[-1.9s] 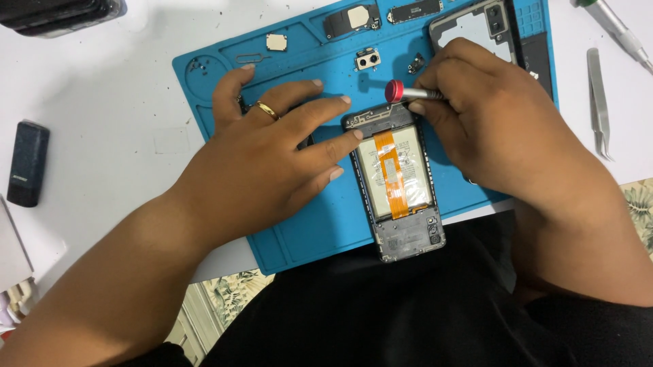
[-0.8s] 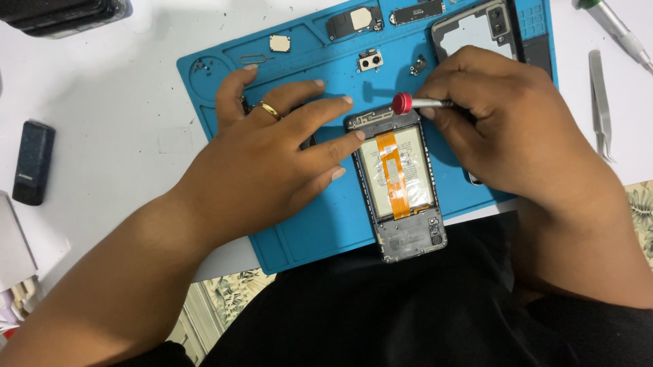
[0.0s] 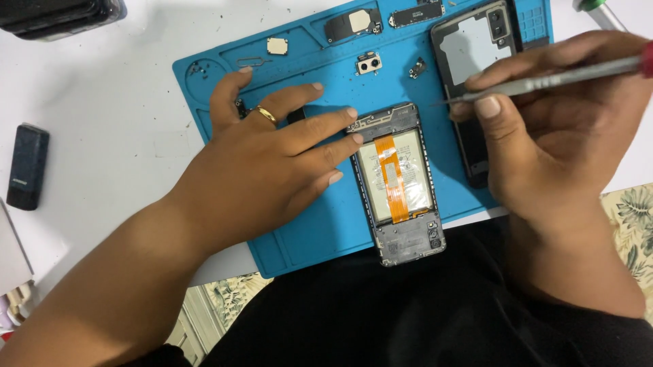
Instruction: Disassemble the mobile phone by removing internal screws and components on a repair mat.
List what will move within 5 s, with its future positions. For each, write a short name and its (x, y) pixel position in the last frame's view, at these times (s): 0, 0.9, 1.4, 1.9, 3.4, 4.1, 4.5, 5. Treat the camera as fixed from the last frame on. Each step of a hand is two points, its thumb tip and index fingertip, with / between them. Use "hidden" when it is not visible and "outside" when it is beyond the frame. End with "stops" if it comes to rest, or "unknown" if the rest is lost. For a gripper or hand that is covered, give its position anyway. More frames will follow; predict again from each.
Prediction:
red-capped precision screwdriver: (546, 82) (518, 79) (517, 80) (512, 80) (475, 90) (465, 97) (455, 100) (453, 100)
left hand: (328, 173)/(353, 144) (335, 193)/(366, 153) stops
right hand: (485, 89)/(560, 61) (461, 96)/(606, 43) (456, 97)/(600, 46) (453, 98)/(596, 48) (455, 91)/(496, 48) (436, 102)/(473, 76) (425, 104)/(464, 84) (449, 94)/(458, 81)

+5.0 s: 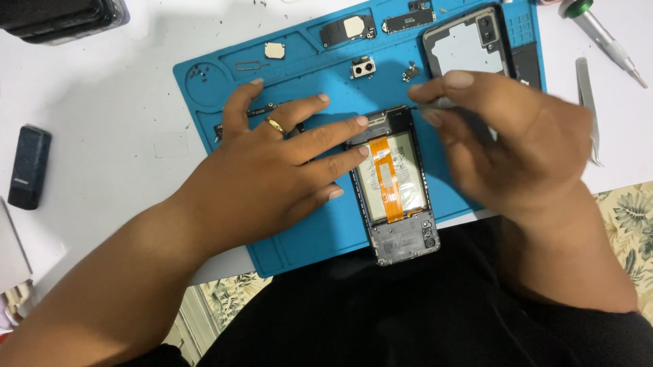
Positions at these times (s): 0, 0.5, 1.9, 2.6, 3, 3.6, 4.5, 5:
red-capped precision screwdriver: (444, 103) (448, 98) (592, 72) (541, 148) (524, 135) (531, 155) (375, 146) (360, 154)
left hand: (329, 191)/(361, 154) (330, 188)/(360, 155) (331, 187)/(362, 152) (331, 181)/(356, 141) (333, 181)/(359, 140) (333, 180)/(359, 141) (327, 162)/(330, 138) (328, 170)/(330, 134)
right hand: (441, 98)/(448, 85) (420, 105)/(456, 84) (630, 46)/(583, 53) (516, 164)/(528, 151) (517, 142)/(512, 128) (522, 160)/(508, 149) (376, 148)/(365, 136) (363, 144)/(344, 139)

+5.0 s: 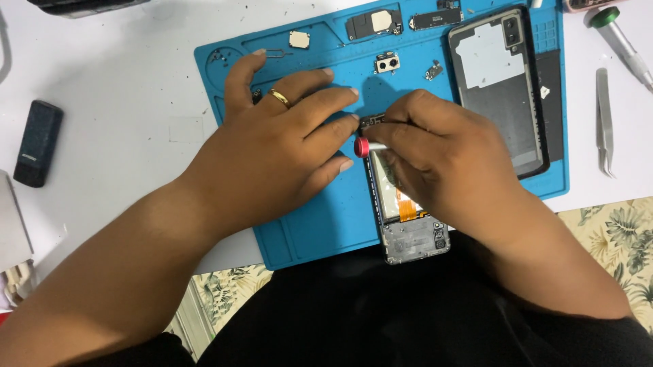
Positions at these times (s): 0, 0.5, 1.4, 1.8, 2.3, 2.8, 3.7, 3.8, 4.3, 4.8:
red-capped precision screwdriver: (379, 146) (457, 113) (393, 148) (508, 99) (516, 96) (517, 96) (496, 102) (486, 98) (442, 82) (449, 79)
left hand: (344, 161)/(349, 124) (345, 161)/(348, 128) (344, 164)/(345, 128) (339, 158)/(341, 136) (343, 114)/(339, 138) (367, 127)/(357, 130) (352, 117)/(361, 116) (349, 126)/(353, 116) (338, 124)/(353, 125) (341, 126)/(356, 125)
right hand: (382, 136)/(364, 130) (429, 118)/(410, 108) (393, 138)/(367, 125) (482, 95)/(442, 84) (498, 90)/(452, 84) (498, 88)/(450, 87) (561, 76)/(473, 77) (558, 83)/(479, 66) (392, 100)/(509, 9) (404, 89)/(517, 5)

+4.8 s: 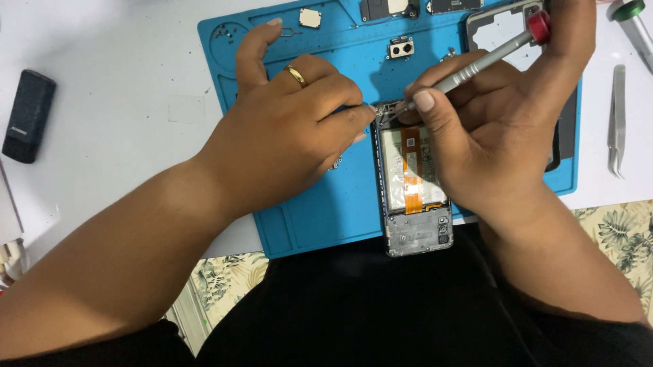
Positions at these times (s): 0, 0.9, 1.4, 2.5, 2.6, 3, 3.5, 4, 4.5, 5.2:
red-capped precision screwdriver: (469, 70) (451, 100) (450, 131) (410, 123) (402, 124) (439, 126) (435, 122) (437, 122) (439, 121) (431, 120)
left hand: (351, 116)/(367, 116) (350, 124)/(332, 154) (361, 151)/(369, 148) (359, 157)/(361, 130) (358, 157)/(362, 130) (362, 154)/(351, 143) (359, 156)/(348, 147) (354, 152)/(360, 131) (358, 149)/(345, 143) (360, 151)/(345, 142)
right hand: (419, 79)/outside (412, 121)/(507, 47) (429, 121)/(404, 126) (413, 131)/(421, 94) (394, 132)/(415, 106) (381, 135)/(397, 131) (407, 117)/(393, 131) (426, 133)/(411, 113) (395, 118)/(401, 131) (400, 124)/(403, 130)

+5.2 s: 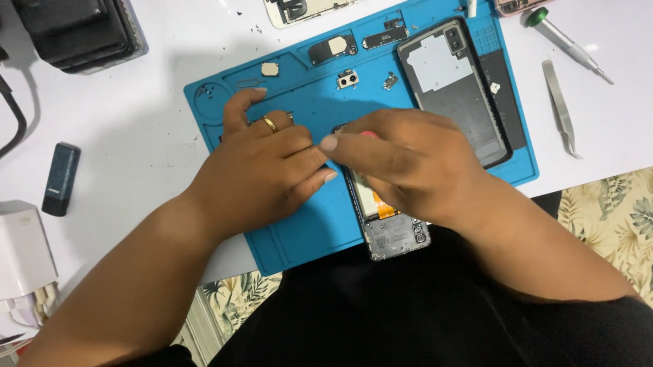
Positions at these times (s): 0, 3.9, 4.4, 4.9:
red-capped precision screwdriver: (365, 135) (421, 28) (516, 39) (481, 115)
opened phone with battery and orange ribbon cable: (381, 191) (387, 158) stops
right hand: (349, 142)/(336, 146) (417, 45)/(460, 89) (497, 57)/(500, 42) (470, 136)/(471, 110)

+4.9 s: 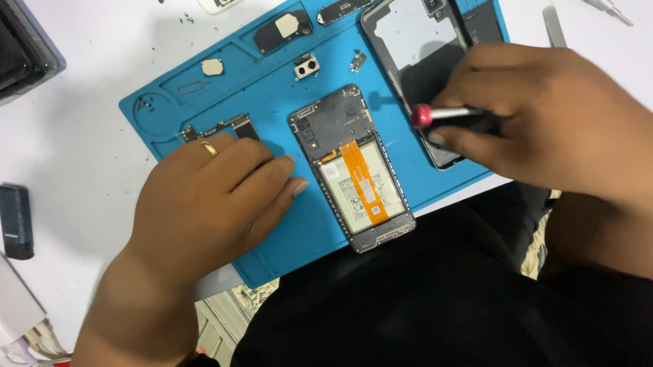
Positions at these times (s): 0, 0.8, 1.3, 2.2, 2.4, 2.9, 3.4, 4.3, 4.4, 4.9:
red-capped precision screwdriver: (454, 113) (434, 104) (425, 110) (444, 116) (434, 120) (475, 78) (333, 159) (305, 168) stops
left hand: (301, 183)/(283, 175) (286, 173)/(254, 184) (290, 168)/(250, 183) (284, 167)/(260, 172) (284, 168)/(257, 176) (280, 168)/(250, 182) (274, 161)/(237, 185) (249, 162)/(234, 192) (251, 162)/(238, 190) (249, 162)/(231, 193)
right hand: (443, 140)/(442, 108) (426, 123)/(428, 103) (432, 102)/(430, 90) (451, 114)/(436, 96) (450, 107)/(436, 105) (455, 95)/(473, 69) (340, 161)/(332, 147) (326, 151)/(309, 151) (321, 152)/(306, 153) (318, 160)/(304, 155)

